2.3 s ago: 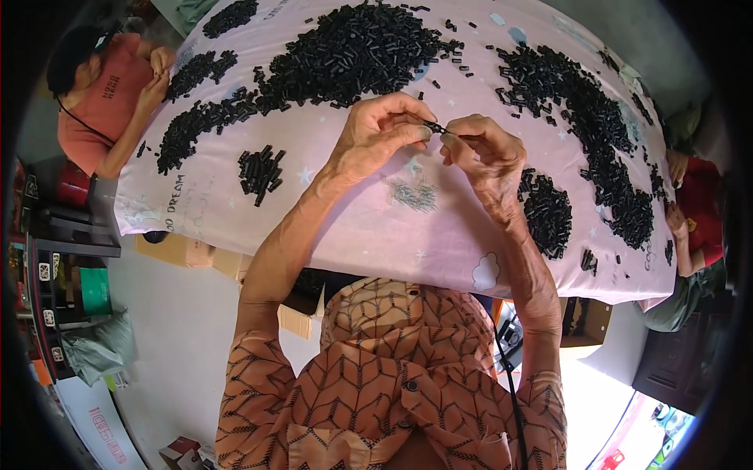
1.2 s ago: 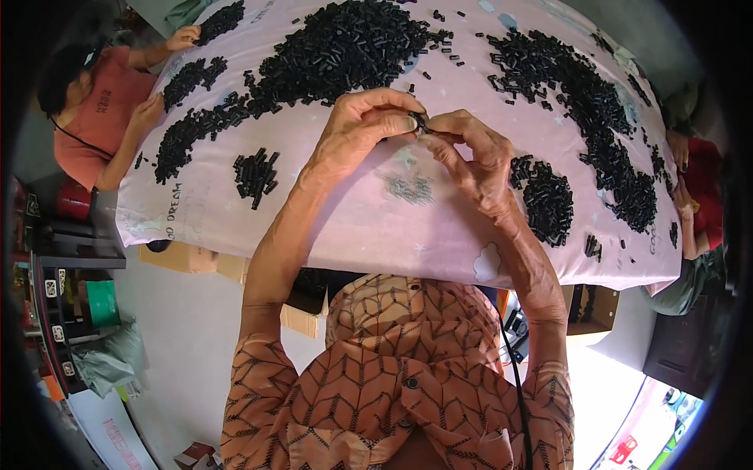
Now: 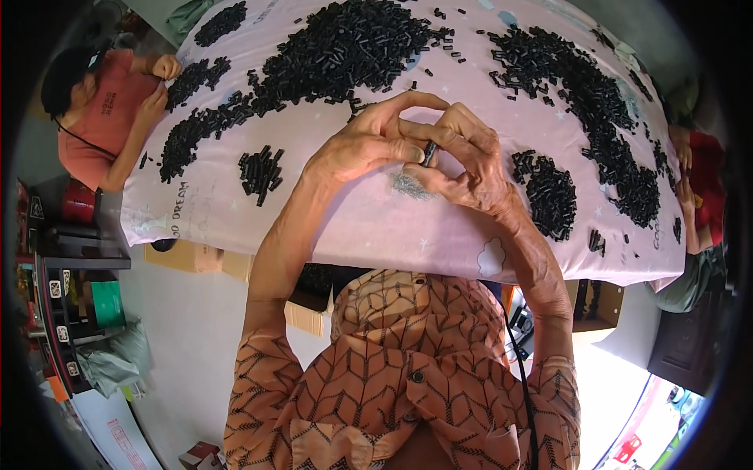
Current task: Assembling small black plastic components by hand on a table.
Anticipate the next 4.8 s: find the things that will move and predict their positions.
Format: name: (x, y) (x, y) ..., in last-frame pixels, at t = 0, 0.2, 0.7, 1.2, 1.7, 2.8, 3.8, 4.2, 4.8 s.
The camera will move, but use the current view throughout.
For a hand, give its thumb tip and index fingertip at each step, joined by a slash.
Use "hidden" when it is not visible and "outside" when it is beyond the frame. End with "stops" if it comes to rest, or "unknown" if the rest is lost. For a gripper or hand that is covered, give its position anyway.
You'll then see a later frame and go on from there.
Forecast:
small black plastic piece: hidden hidden hidden hidden hidden hidden hidden (373, 106) (406, 100)
left hand: (422, 157)/(445, 107) (423, 146)/(444, 109) (420, 133)/(447, 116) (415, 148)/(431, 115) (272, 134)/(274, 130) (341, 97)/(354, 91) (347, 95)/(355, 91) (354, 104)/(366, 95) (403, 107)/(409, 87)
right hand: (414, 169)/(414, 130) (417, 166)/(417, 132) (418, 165)/(430, 144) (405, 174)/(411, 125) (421, 140)/(428, 112) (442, 123)/(441, 117) (438, 129)/(437, 126) (443, 131)/(438, 125) (418, 144)/(416, 138)

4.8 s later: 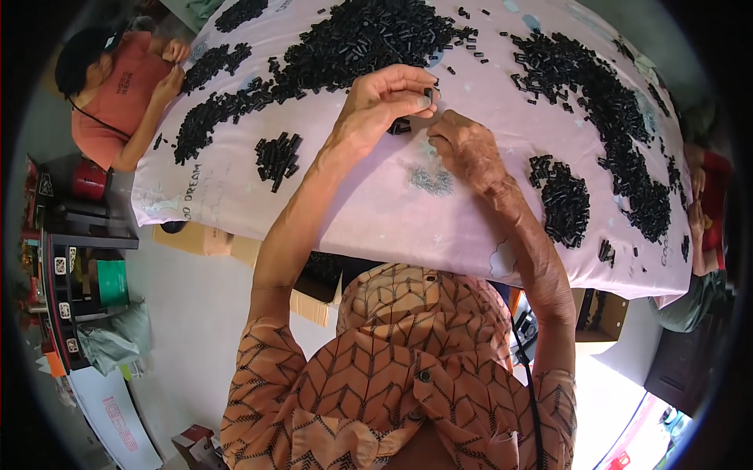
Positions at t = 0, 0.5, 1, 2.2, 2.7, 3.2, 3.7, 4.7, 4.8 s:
small black plastic piece: (429, 95) (421, 105) (442, 113) (408, 83) (418, 88) (397, 80) (398, 74) (436, 112) (437, 112)
left hand: (426, 102)/(433, 83) (422, 108)/(430, 95) (430, 112)/(436, 106) (402, 83)/(417, 76) (408, 90)/(419, 81) (391, 82)/(402, 75) (386, 73)/(399, 70) (432, 117)/(440, 105) (431, 116)/(438, 105)
right hand: (437, 140)/(436, 135) (456, 118)/(451, 115) (460, 115)/(457, 109) (442, 154)/(436, 147) (449, 139)/(442, 136) (443, 149)/(434, 147) (419, 129)/(414, 123) (461, 128)/(457, 117) (461, 127)/(457, 116)

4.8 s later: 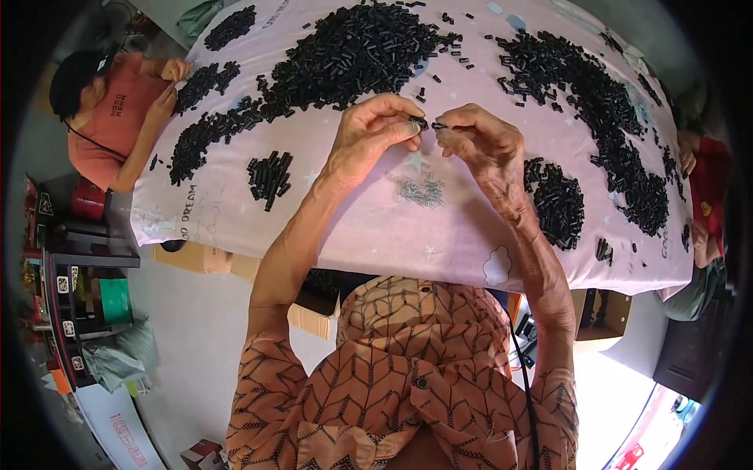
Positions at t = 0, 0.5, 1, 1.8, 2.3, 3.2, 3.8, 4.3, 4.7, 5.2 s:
small black plastic piece: (420, 123) (423, 125) (425, 127) (425, 132) (425, 130) (427, 140) (425, 142) (425, 135) (424, 135) (427, 146)
small black plastic piece: (439, 126) (443, 127) (445, 134) (444, 138) (444, 135) (433, 139) (430, 145) (432, 140) (431, 139) (429, 147)
left hand: (415, 128)/(421, 116) (417, 135)/(421, 120) (419, 135)/(423, 122) (422, 140)/(425, 128) (421, 139)/(426, 127) (421, 143)/(425, 139) (419, 146)/(430, 130) (417, 140)/(427, 123) (420, 143)/(429, 125) (416, 154)/(432, 134)
right hand: (445, 137)/(440, 127) (445, 139)/(445, 126) (449, 146)/(450, 137) (449, 145)/(447, 133) (441, 148)/(440, 129) (443, 149)/(442, 144) (429, 163)/(439, 155) (434, 154)/(435, 144) (437, 152)/(435, 144) (422, 171)/(439, 150)

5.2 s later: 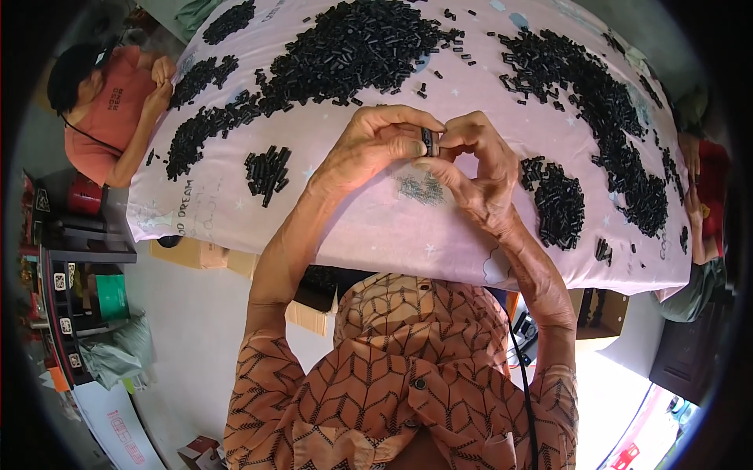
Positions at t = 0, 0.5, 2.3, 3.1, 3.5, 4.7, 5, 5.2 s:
small black plastic piece: (427, 142) (424, 163) hidden hidden hidden hidden hidden hidden
small black plastic piece: (429, 143) (426, 165) hidden hidden hidden hidden hidden hidden
left hand: (416, 150)/(432, 131) (417, 169)/(441, 116) (274, 143)/(274, 139) (375, 109)/(376, 107) (386, 108)/(393, 96) (415, 117)/(424, 102) (420, 120)/(429, 113) (420, 120)/(429, 115)
right hand: (422, 168)/(439, 147) (406, 185)/(407, 135) (424, 149)/(431, 122) (445, 135)/(445, 122) (447, 137)/(445, 126) (451, 123)/(445, 112) (452, 126)/(451, 118) (451, 128)/(451, 119)

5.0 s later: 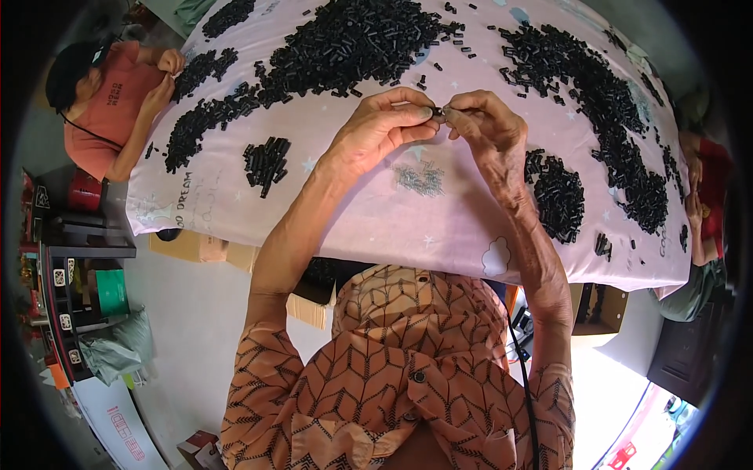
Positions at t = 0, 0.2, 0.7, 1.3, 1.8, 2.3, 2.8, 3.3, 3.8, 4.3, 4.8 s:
small black plastic piece: (434, 110) (437, 111) (394, 76) (380, 65) (423, 94) (435, 113) (439, 120) (443, 124) (438, 124) (438, 129) (431, 138)
small black plastic piece: hidden hidden hidden hidden (463, 111) (458, 122) (456, 125) (453, 126) (445, 127) (442, 133) (432, 140)
left hand: (421, 111)/(430, 105) (420, 111)/(430, 106) (383, 81)/(392, 73) (363, 66)/(376, 62) (410, 96)/(422, 89) (431, 126)/(438, 109) (434, 131)/(441, 115) (438, 133)/(443, 118) (433, 128)/(440, 117) (431, 132)/(442, 117) (430, 148)/(443, 103)
right hand: (453, 118)/(452, 109) (452, 119)/(452, 110) (462, 115)/(455, 102) (414, 124)/(399, 116) (465, 116)/(463, 109) (464, 129)/(463, 117) (466, 129)/(461, 126) (464, 128)/(459, 129) (454, 132)/(450, 131) (443, 148)/(456, 142) (425, 167)/(448, 116)

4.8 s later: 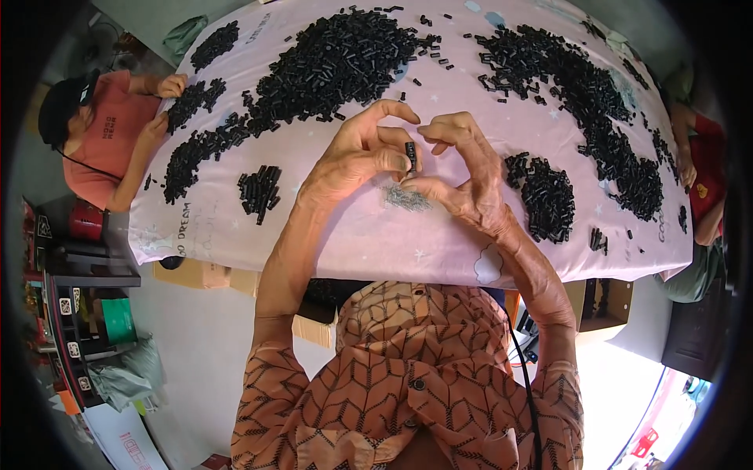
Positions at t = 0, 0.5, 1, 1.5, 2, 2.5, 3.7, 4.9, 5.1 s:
small black plastic piece: (411, 155) (416, 182) (420, 179) (422, 176) (434, 178) (429, 183) hidden hidden hidden
small black plastic piece: (412, 157) (417, 183) (422, 180) (425, 177) (436, 179) (431, 184) hidden hidden hidden
small black plastic piece: hidden hidden hidden hidden hidden hidden hidden (368, 104) (392, 113)
left hand: (409, 166)/(420, 119) (406, 185)/(433, 133) (408, 175)/(437, 133) (412, 174)/(436, 130) (421, 178)/(444, 137) (411, 181)/(445, 139) (290, 130)/(295, 127) (366, 112)/(378, 101) (389, 123)/(403, 110)
right hand: (407, 184)/(424, 132) (404, 195)/(399, 155) (408, 192)/(414, 163) (409, 197)/(412, 155) (413, 196)/(423, 159) (414, 195)/(419, 163) (429, 160)/(431, 143) (421, 176)/(418, 174) (420, 173)/(418, 171)

